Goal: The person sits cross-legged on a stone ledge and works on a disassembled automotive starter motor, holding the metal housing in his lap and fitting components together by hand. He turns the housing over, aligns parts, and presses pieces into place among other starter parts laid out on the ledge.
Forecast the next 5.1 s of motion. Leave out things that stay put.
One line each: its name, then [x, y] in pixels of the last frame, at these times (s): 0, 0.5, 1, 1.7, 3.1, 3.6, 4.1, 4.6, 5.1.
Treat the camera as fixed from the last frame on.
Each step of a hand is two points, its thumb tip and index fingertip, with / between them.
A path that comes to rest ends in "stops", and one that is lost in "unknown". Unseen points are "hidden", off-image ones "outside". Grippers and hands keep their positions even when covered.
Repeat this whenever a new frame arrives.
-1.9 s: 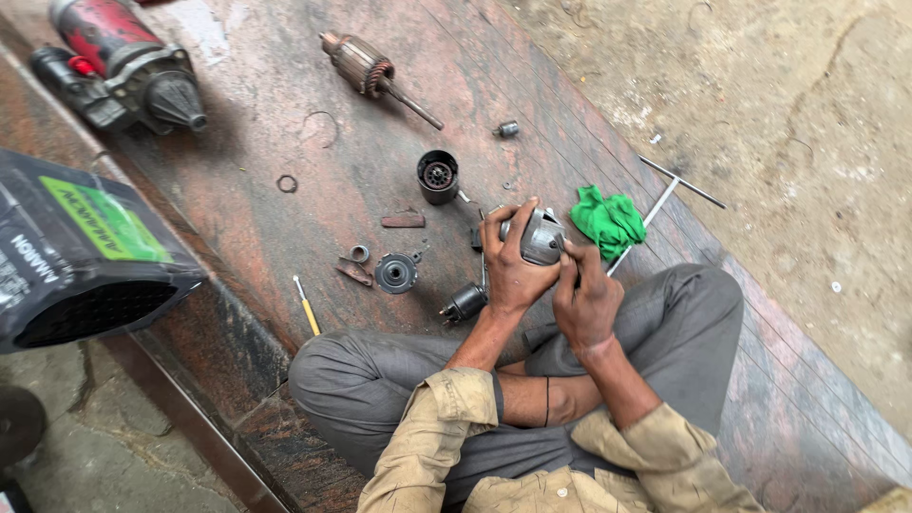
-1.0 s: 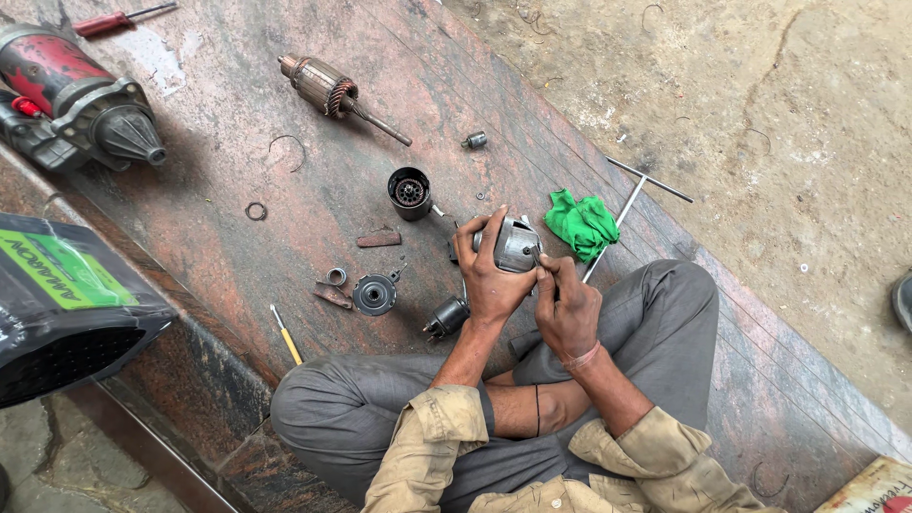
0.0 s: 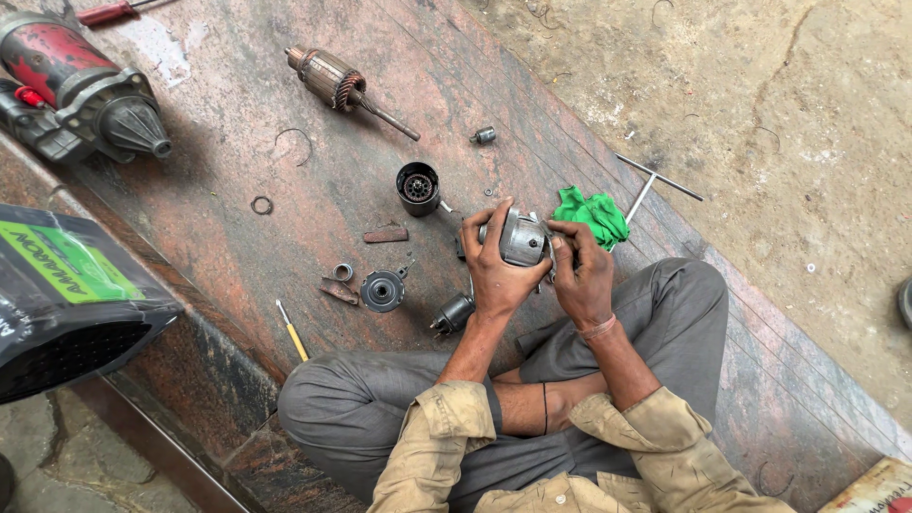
right hand: [555, 232]/[553, 219] [548, 244]/[549, 232] [545, 245]/[549, 234] [545, 219]/[547, 210] [544, 209]/[538, 202] [542, 221]/[540, 211] [540, 232]/[541, 221] [536, 226]/[538, 217] [537, 224]/[538, 217]

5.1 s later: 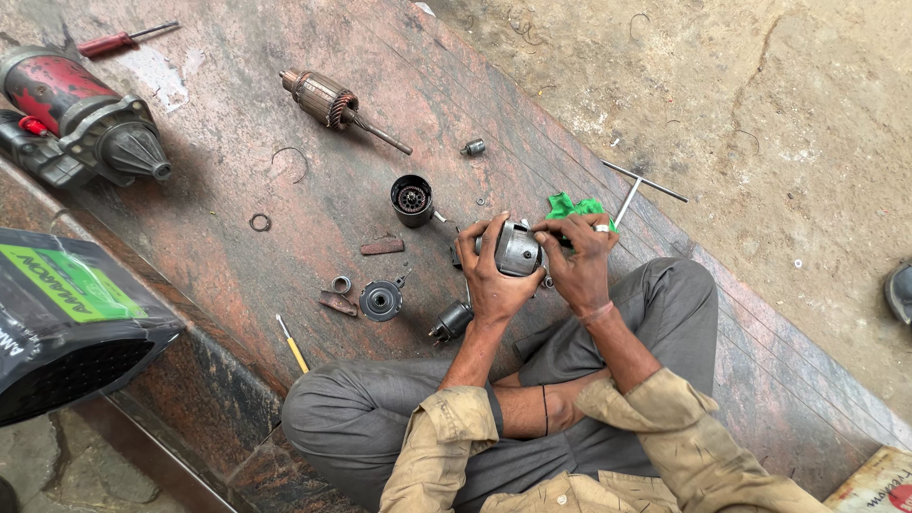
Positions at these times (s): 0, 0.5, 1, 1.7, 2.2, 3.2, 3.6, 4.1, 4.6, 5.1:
silver metal starter housing: [516, 251] [512, 251] [511, 254] [509, 255] [510, 253] [509, 257] [509, 261] [510, 261] [509, 262] [511, 270]
short flat metal blade: [532, 232] hidden hidden hidden hidden hidden hidden hidden hidden [543, 251]
left hand: [542, 264]/[505, 212] [544, 263]/[500, 213] [544, 266]/[502, 218] [542, 262]/[501, 216] [541, 261]/[502, 214] [537, 265]/[500, 220] [538, 271]/[500, 225] [538, 270]/[503, 224] [538, 270]/[504, 225] [528, 282]/[502, 242]
right hand: [529, 230]/[530, 222] [525, 228]/[520, 220] [520, 236]/[514, 226] [518, 240]/[513, 230] [519, 235]/[515, 226] [520, 242]/[517, 232] [523, 250]/[520, 239] [526, 251]/[522, 244] [520, 261]/[512, 251] [549, 247]/[542, 236]

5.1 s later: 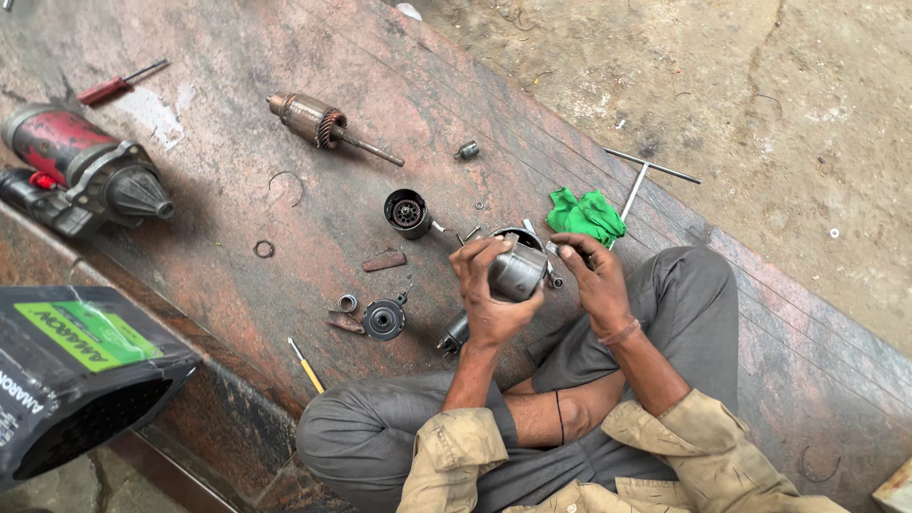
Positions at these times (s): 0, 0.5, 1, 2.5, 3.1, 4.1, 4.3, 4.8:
short flat metal blade: [551, 248] [512, 264] hidden hidden [571, 259] hidden hidden [576, 269]
left hand: [538, 282]/[506, 245] [520, 297]/[491, 259] [528, 293]/[503, 252] [522, 291]/[502, 253] [523, 294]/[499, 259] [521, 288]/[487, 256] [531, 300]/[489, 259] [513, 313]/[505, 245]
right hand: [556, 243]/[549, 233] [524, 272]/[519, 259] [548, 281]/[522, 264] [550, 281]/[521, 267] [579, 262]/[574, 253] [572, 249]/[565, 241] [568, 254]/[561, 246] [584, 262]/[579, 254]

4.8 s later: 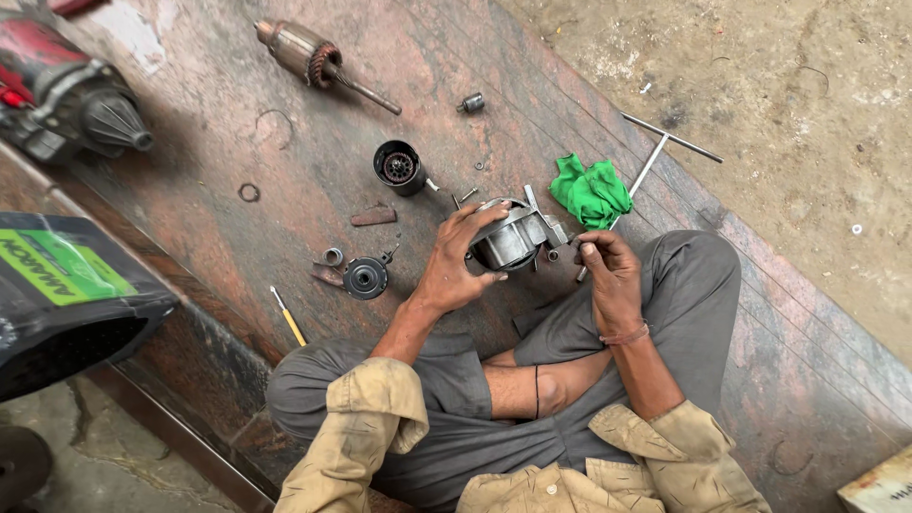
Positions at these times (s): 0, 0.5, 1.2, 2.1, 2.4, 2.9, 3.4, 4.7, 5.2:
silver metal starter housing: [514, 237] [520, 245] [531, 246] [539, 238] [537, 234] [526, 226] stops
short flat metal blade: [574, 244] [514, 238] [519, 247] [574, 249] [570, 255] [556, 294] [519, 306] [500, 307] [500, 307]
folded reddish-brown sandpaper strip: [373, 215] [373, 215] [373, 215] [373, 215] [373, 215] [373, 215] hidden [522, 275] [535, 271]
left hand: [503, 283]/[502, 212] [518, 288]/[530, 222] [526, 286]/[538, 216] [531, 284]/[539, 213] [558, 302]/[558, 240] [464, 205]/[452, 197] [422, 228]/[410, 212] [518, 263]/[519, 239] [507, 268]/[507, 219]
right hand: [583, 238]/[579, 228] [545, 246]/[537, 236] [566, 259]/[543, 249] [613, 258]/[603, 247] [605, 268]/[590, 257] [588, 300]/[578, 291] [540, 312]/[538, 294] [546, 272]/[535, 259] [559, 271]/[550, 255]

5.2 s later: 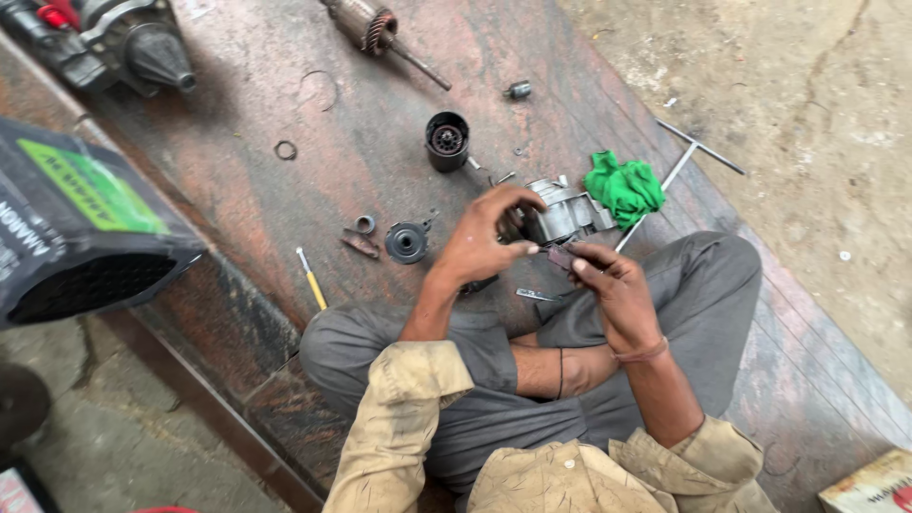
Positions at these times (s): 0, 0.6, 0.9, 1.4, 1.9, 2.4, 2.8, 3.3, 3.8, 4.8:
silver metal starter housing: [561, 212] [565, 223] [565, 228] [564, 227] [538, 224] [532, 226] [532, 225] [546, 224] [555, 224] [557, 223]
folded reddish-brown sandpaper strip: [563, 258] [559, 225] [558, 221] [572, 228] hidden hidden hidden hidden [543, 234] [548, 241]
left hand: [531, 255]/[537, 207] [562, 267]/[570, 193] [563, 267]/[573, 201] [565, 270]/[574, 203] [525, 265]/[534, 204] [514, 261]/[525, 199] [513, 261]/[526, 200] [529, 259]/[540, 201] [543, 253]/[551, 200] [542, 248]/[552, 197]
right hand: [577, 264]/[569, 249] [567, 238]/[581, 228] [565, 238]/[578, 229] [579, 247]/[580, 233] [541, 262]/[531, 231] [530, 268]/[520, 233] [536, 276]/[521, 234] [555, 280]/[533, 240] [558, 282]/[535, 242] [557, 289]/[533, 241]

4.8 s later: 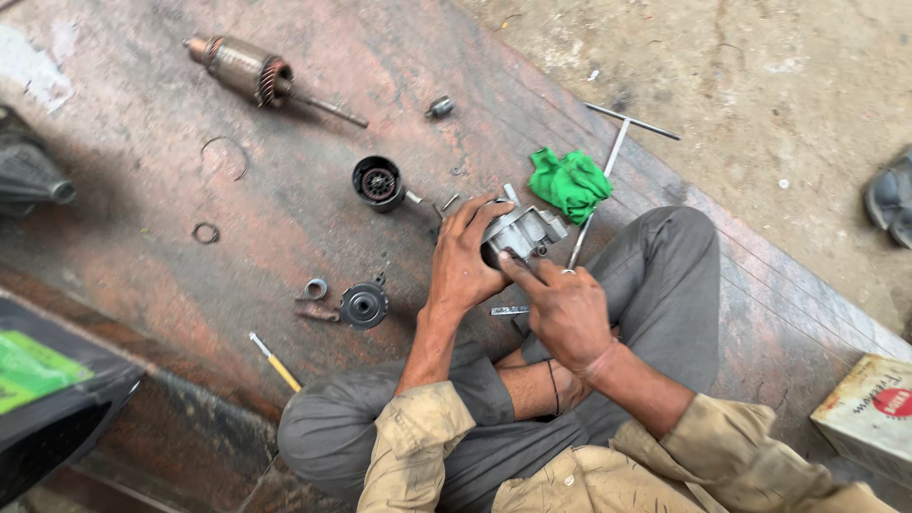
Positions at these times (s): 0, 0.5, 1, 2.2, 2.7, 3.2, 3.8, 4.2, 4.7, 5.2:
silver metal starter housing: [519, 234] [500, 236] [512, 237] stops
folded reddish-brown sandpaper strip: [514, 258] hidden hidden [512, 254] [526, 260] [519, 252] [527, 238] [527, 239] [538, 248] [523, 237]
left hand: [509, 257]/[507, 205] [495, 266]/[488, 212] [504, 259]/[502, 211] [517, 265]/[509, 210] [520, 269]/[511, 210] [516, 273]/[511, 210] [518, 280]/[513, 211] [514, 280]/[509, 210] [516, 278]/[510, 210] [514, 271]/[509, 210]
right hand: [534, 295]/[499, 253] [514, 295]/[482, 251] [529, 308]/[495, 256] [546, 299]/[506, 254] [553, 303]/[511, 258] [555, 296]/[512, 252] [557, 284]/[522, 245] [560, 283]/[523, 243] [556, 281]/[522, 245] [548, 282]/[516, 245]

